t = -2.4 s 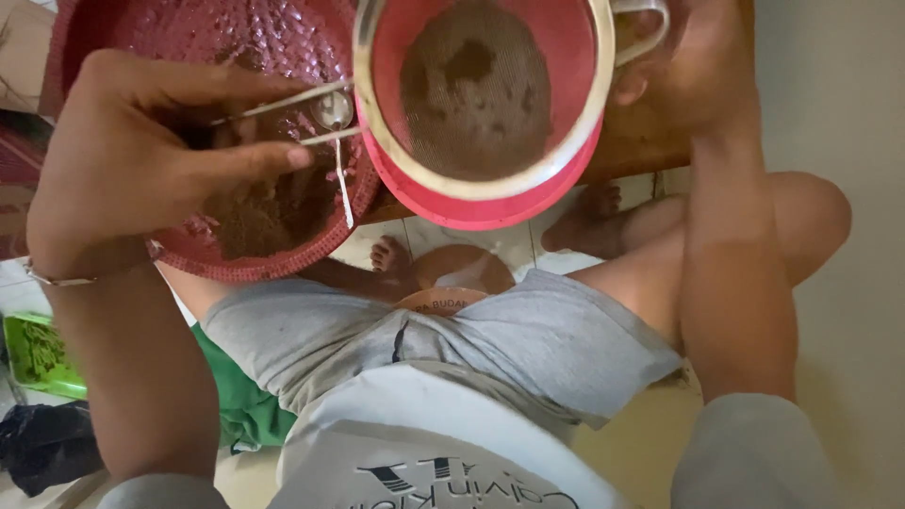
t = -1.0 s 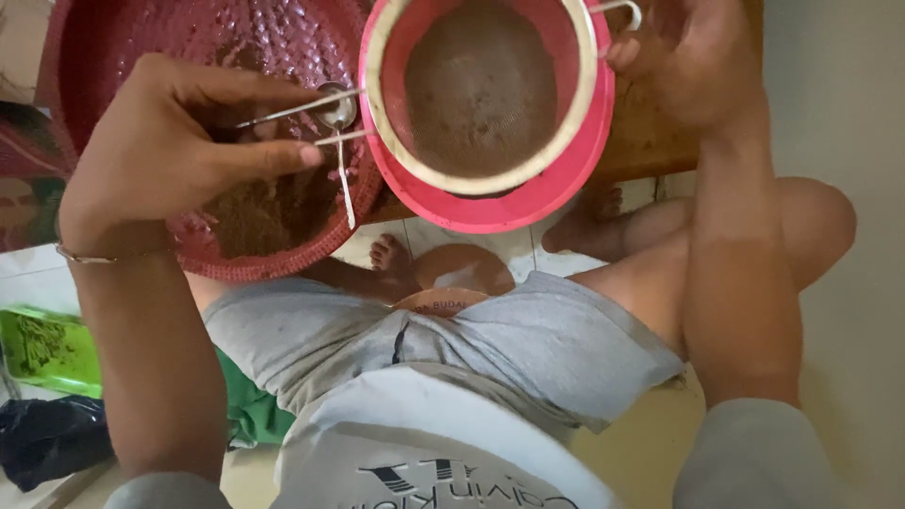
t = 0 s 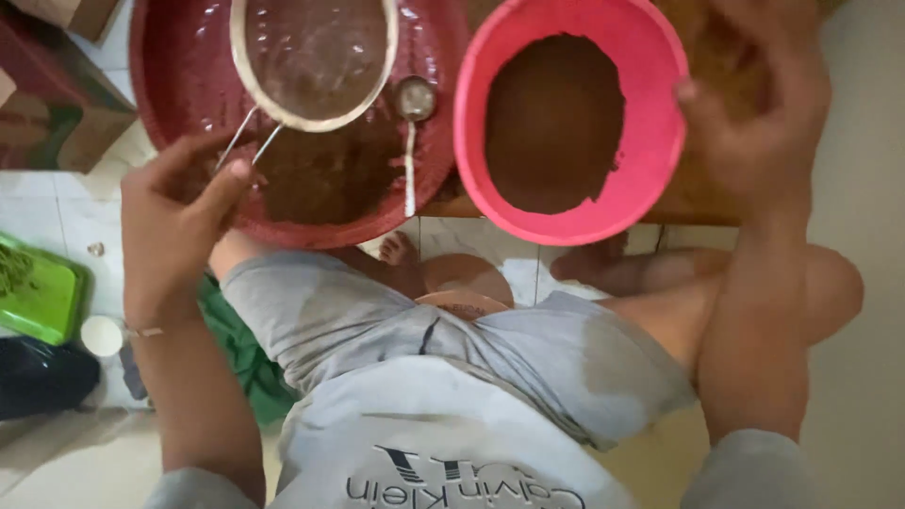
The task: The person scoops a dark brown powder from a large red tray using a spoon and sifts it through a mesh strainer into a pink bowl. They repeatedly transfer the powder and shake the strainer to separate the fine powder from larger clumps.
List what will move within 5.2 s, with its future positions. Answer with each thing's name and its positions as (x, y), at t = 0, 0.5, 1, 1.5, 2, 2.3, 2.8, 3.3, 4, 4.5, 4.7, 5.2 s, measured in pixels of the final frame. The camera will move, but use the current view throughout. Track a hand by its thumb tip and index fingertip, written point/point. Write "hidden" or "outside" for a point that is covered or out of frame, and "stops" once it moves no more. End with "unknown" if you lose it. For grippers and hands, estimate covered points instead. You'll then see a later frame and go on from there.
metal mesh strainer: (314, 49) (192, 99) (170, 132) (179, 124) (198, 123) (209, 127) (219, 127) (233, 124) (237, 128) stops
metal spoon: (410, 143) (421, 133) (432, 111) (391, 101) (373, 131) (377, 128) (378, 106) (293, 115) (283, 116) (292, 127) stops
left hand: (244, 170)/(240, 138) (157, 227)/(159, 205) (143, 246)/(144, 220) (146, 235)/(150, 212) (162, 232)/(166, 209) (169, 233)/(173, 211) (186, 230)/(187, 211) (196, 230)/(197, 207) stops
right hand: (679, 84)/(711, 19) (403, 172)/(425, 142) (421, 143)/(439, 97) (384, 119)/(391, 112) (370, 138)/(371, 139) (374, 133)/(378, 132) (371, 117)/(366, 112) (290, 139)/(280, 127) (287, 142)/(272, 125) (305, 152)/(287, 135) stops

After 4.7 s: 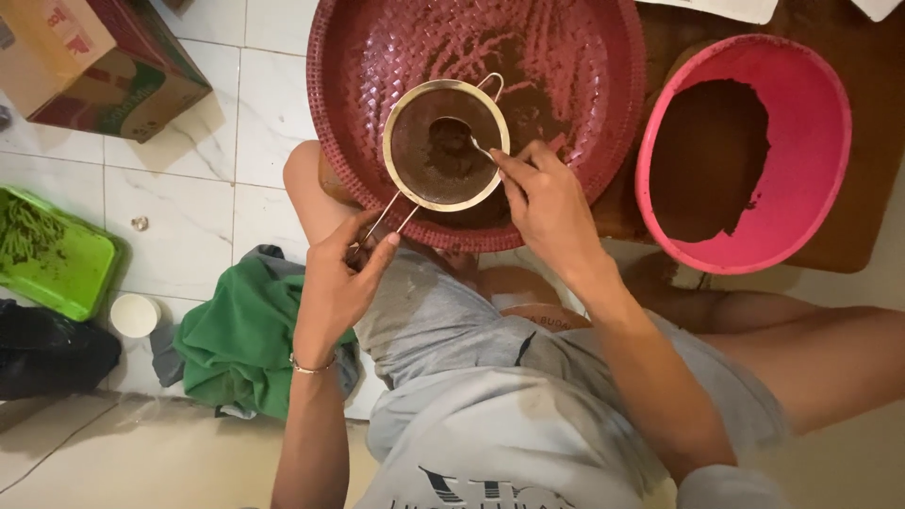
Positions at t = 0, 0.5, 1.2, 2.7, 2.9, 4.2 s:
metal mesh strainer: (447, 146) (447, 148) (445, 143) (413, 107) (417, 111) (431, 128)
metal spoon: (479, 147) (479, 149) (478, 146) (557, 161) (558, 163) (564, 156)
left hand: (390, 236)/(384, 212) (390, 237)/(383, 211) (389, 235)/(383, 211) (362, 230)/(357, 200) (364, 231)/(359, 201) (375, 231)/(367, 203)
right hand: (505, 177)/(486, 158) (507, 177)/(487, 156) (504, 176)/(484, 156) (570, 208)/(567, 175) (560, 216)/(570, 178) (553, 232)/(575, 178)

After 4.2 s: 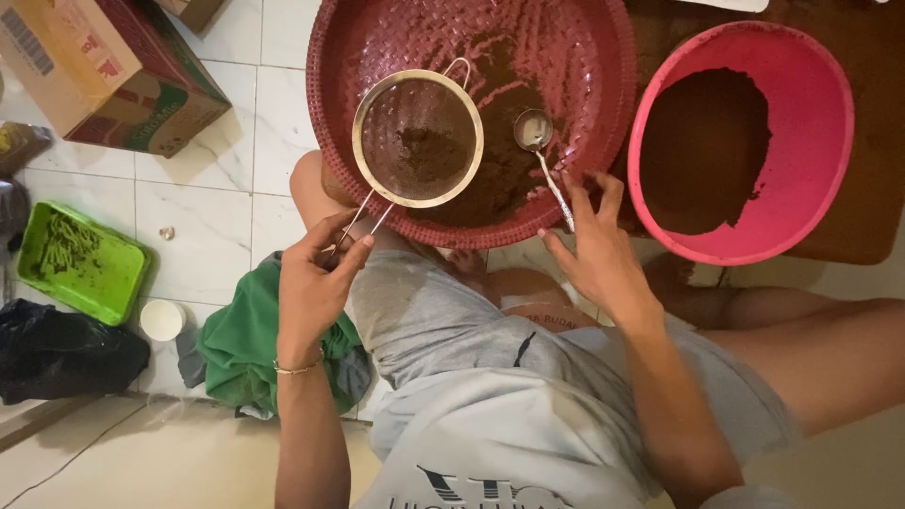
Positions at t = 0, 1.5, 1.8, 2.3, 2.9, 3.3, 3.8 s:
metal mesh strainer: (417, 139) (568, 85) (674, 106) (698, 116) (715, 114) (707, 113) (706, 100)
left hand: (367, 240)/(360, 214) (485, 205)/(472, 164) (571, 206)/(564, 164) (602, 214)/(582, 172) (612, 218)/(602, 176) (610, 214)/(601, 171) (606, 202)/(600, 162)
right hand: (544, 234)/(564, 179) (794, 104)/(818, 36) (797, 88)/outside (800, 75)/outside (776, 73)/outside (786, 80)/outside (783, 83)/outside

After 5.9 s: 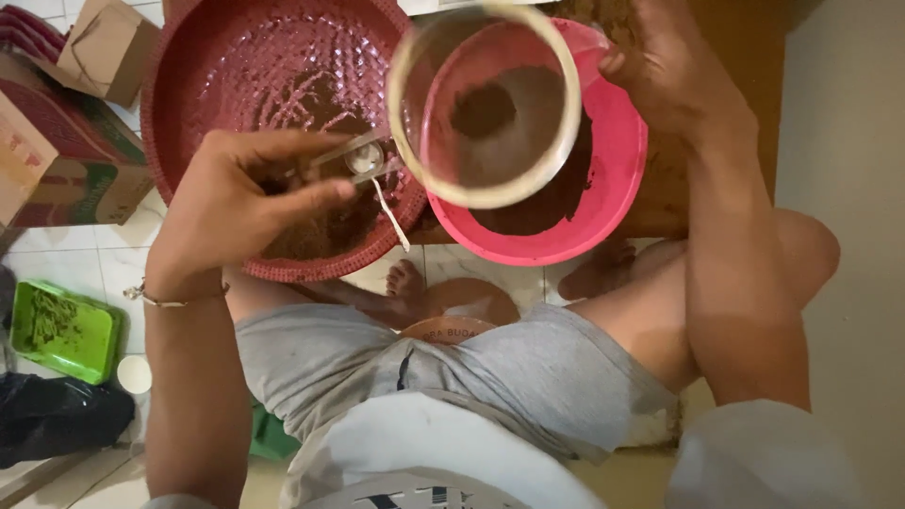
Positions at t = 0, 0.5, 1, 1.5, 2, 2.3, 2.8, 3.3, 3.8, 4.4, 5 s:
metal mesh strainer: (484, 105) (473, 99) (463, 98) (487, 104) (544, 71) (584, 99) (613, 74) (621, 95) (512, 65) (187, 35) (203, 15)
metal spoon: (382, 194) (382, 194) (382, 194) (382, 194) (382, 194) (382, 194) (382, 194) (382, 194) (382, 194) (382, 194) (360, 187)
left hand: (345, 195)/(350, 143) (330, 195)/(331, 142) (324, 203)/(322, 153) (336, 190)/(337, 136) (387, 166)/(397, 113) (412, 161)/(428, 107) (437, 151)/(455, 104) (443, 143)/(457, 102) (361, 163)/(369, 115) (141, 127)/(132, 105) (139, 76)/(128, 40)
right hand: (612, 57)/outside (577, 71)/outside (579, 78)/outside (593, 68)/outside (700, 61)/(675, 27) (731, 47)/(725, 31) (745, 52)/(746, 75) (743, 56)/(750, 74) (682, 51)/outside (384, 270)/(409, 224) (366, 229)/(378, 211)

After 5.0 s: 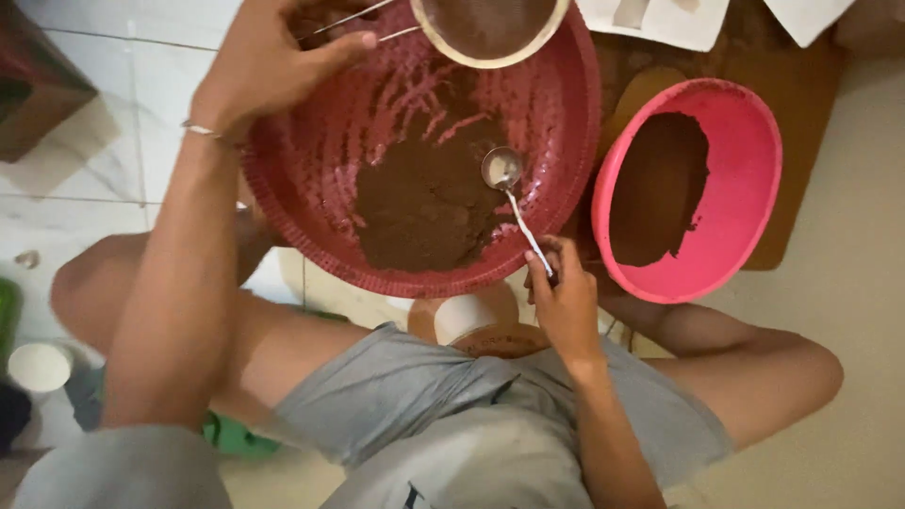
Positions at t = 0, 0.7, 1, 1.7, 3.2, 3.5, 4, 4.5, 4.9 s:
metal mesh strainer: (489, 11) (517, 30) (489, 60) (491, 46) (479, 28) outside (519, 93) (599, 173) (674, 212)
metal spoon: (518, 212) (521, 243) (566, 204) (548, 225) (513, 235) (495, 226) stops
left hand: (370, 47)/outside (385, 43)/(395, 6) (366, 68)/(369, 53) (364, 45)/(363, 27) (342, 34)/(351, 25) (304, 38)/(314, 33) (460, 227)/(434, 192) (541, 309)/(504, 282) (609, 342)/(573, 316)
right hand: (531, 260)/(541, 242) (550, 284)/(544, 280) (584, 266)/(594, 249) (565, 286)/(575, 262) (534, 293)/(550, 261) (621, 369)/(651, 322) (816, 316)/(836, 299) (772, 231)/(777, 232) (838, 189)/(800, 188)

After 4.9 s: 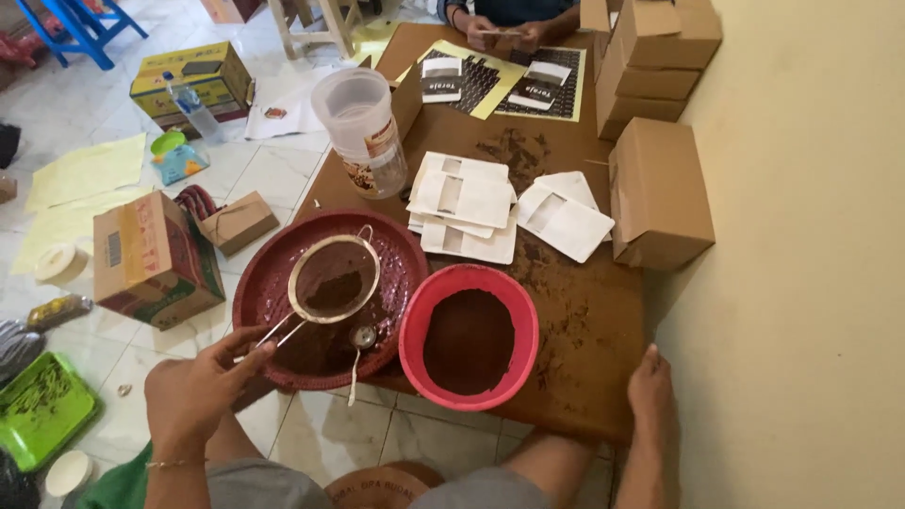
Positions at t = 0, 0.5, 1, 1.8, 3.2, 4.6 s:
metal mesh strainer: (334, 279) (336, 264) (334, 261) (398, 275) (450, 297) (448, 273)
left hand: (267, 342)/(263, 334) (270, 345)/(264, 330) (240, 329)/(248, 315) (314, 296)/(325, 280) (373, 339)/(386, 316) (368, 270)/(387, 258)
right hand: (653, 349)/(647, 359) (638, 349)/(643, 367) (644, 353)/(655, 367) (641, 353)/(645, 371) (628, 337)/(636, 357) (641, 329)/(648, 348)

